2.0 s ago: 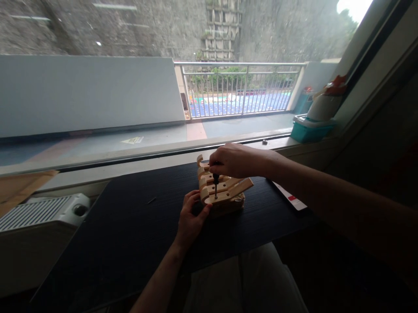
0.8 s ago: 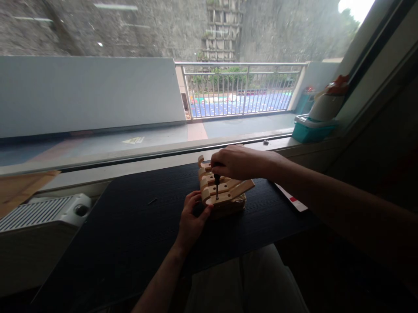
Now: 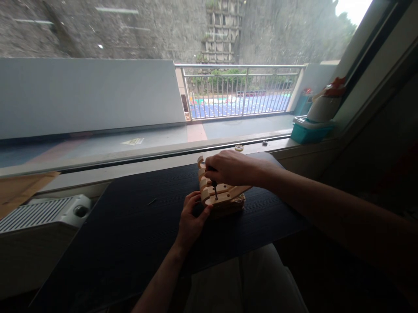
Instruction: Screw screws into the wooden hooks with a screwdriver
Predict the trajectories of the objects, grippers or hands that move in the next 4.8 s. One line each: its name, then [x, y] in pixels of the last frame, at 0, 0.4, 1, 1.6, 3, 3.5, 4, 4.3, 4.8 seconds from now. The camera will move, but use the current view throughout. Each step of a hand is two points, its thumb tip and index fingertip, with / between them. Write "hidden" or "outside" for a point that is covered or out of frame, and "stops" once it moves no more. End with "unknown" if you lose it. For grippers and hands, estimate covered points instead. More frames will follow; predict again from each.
black-handled screwdriver: [214, 182] [214, 183] [211, 188] [211, 184] [215, 187] [212, 181] [220, 182] [228, 166] [215, 181]
wooden hook rack: [222, 192] [222, 192] [223, 192] [221, 192] [217, 185] [221, 192] stops
right hand: [207, 174]/[213, 175] [207, 176]/[210, 177] [202, 179]/[206, 179] [203, 175]/[208, 177] [215, 181]/[220, 185] [203, 168]/[208, 171] [217, 177]/[221, 181] [229, 171]/[229, 173] [210, 176]/[216, 183]

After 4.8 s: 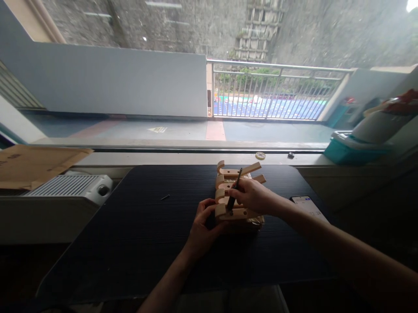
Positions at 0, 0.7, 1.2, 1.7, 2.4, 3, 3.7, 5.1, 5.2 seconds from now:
black-handled screwdriver: [234, 193] [235, 193] [237, 183] [241, 203] [233, 209] [233, 203] [233, 202] [234, 206] [234, 207]
right hand: [230, 187]/[234, 194] [228, 189]/[233, 197] [242, 195]/[233, 193] [250, 201]/[250, 207] [244, 201]/[243, 214] [245, 197]/[241, 209] [243, 200]/[238, 202] [236, 200]/[236, 199] [236, 200]/[237, 198]

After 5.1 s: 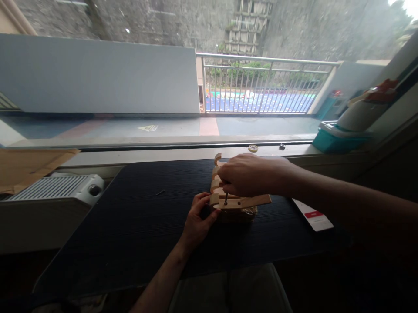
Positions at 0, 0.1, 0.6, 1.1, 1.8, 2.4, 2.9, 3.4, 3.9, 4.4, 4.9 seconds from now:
right hand: [228, 188]/[228, 188] [228, 188]/[229, 187] [228, 189]/[228, 191] [235, 188]/[232, 191] [236, 189]/[232, 192] [237, 189]/[233, 191] [235, 190]/[232, 190] [232, 190]/[228, 187] stops

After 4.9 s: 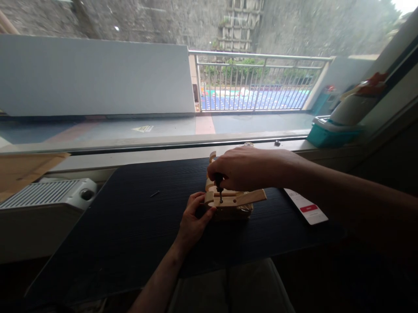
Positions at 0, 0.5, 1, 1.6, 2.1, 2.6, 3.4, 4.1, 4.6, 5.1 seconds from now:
black-handled screwdriver: [219, 186] [220, 186] [220, 186] [247, 210] [248, 192] [231, 184] [232, 186] [228, 193] stops
wooden hook rack: [229, 196] [229, 196] [229, 195] [227, 189] [211, 197] [205, 195] [195, 191] [194, 195] [194, 195] hidden
left hand: [213, 208]/[211, 198] [213, 208]/[212, 199] [211, 209]/[209, 196] [211, 149]/[218, 159] [198, 185]/[199, 184] unknown
right hand: [225, 186]/[221, 187] [223, 186]/[220, 183] [215, 180]/[222, 181] [253, 223]/[246, 217] [252, 191]/[245, 186] [235, 178]/[232, 174] [237, 191]/[232, 184] [233, 198]/[228, 190] stops

